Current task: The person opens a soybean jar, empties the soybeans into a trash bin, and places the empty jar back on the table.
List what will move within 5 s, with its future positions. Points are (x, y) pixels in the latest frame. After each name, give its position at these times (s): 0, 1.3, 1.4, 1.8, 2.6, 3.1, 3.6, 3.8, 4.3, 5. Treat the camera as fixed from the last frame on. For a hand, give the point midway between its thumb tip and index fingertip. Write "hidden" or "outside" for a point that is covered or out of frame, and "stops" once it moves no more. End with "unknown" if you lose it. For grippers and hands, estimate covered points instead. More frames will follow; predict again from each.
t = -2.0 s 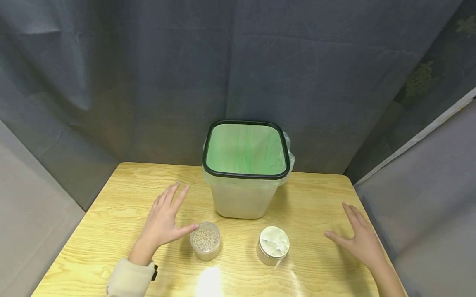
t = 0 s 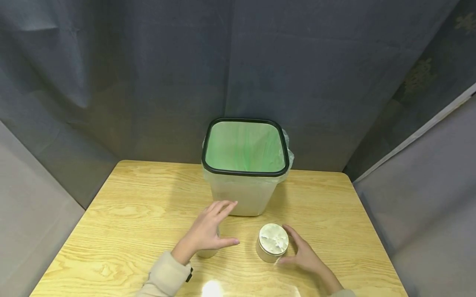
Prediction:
clear jar of soybeans: (271, 247) (286, 243) (288, 241) (293, 237) (290, 239) (290, 244) (289, 243) (289, 242) (288, 236) (290, 235)
gold metal jar lid: (274, 239) (281, 235) (283, 234) (284, 232) (278, 234) (277, 238) (277, 237) (277, 236) (276, 230) (279, 228)
left hand: (245, 219) (258, 219) (260, 219) (272, 222) (285, 233) (286, 236) (285, 236) (285, 236) (284, 231) (281, 225)
right hand: (286, 239) (288, 237) (290, 235) (293, 232) (289, 233) (288, 239) (286, 237) (286, 237) (287, 231) (291, 228)

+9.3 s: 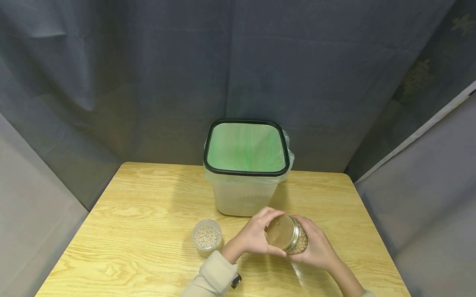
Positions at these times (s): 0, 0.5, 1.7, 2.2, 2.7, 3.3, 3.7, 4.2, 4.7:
clear jar of soybeans: (295, 238) (295, 236) (293, 238) (291, 232) (295, 229) (313, 223) (315, 222) (318, 221) (325, 216)
gold metal jar lid: (282, 233) (282, 229) (280, 230) (276, 224) (269, 216) (262, 220) (265, 233) (267, 241) (263, 246)
left hand: (291, 231) (291, 227) (287, 230) (286, 217) (279, 212) (272, 218) (274, 229) (275, 237) (273, 243)
right hand: (293, 233) (293, 230) (290, 233) (292, 228) (297, 227) (315, 220) unknown

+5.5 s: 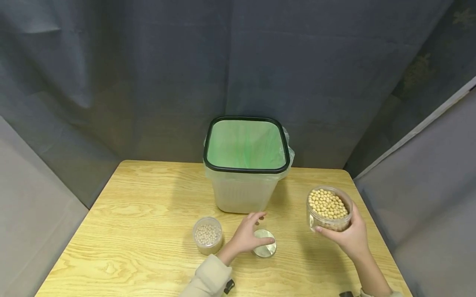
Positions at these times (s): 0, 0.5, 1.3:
left hand: (277, 224) (272, 216) (254, 197)

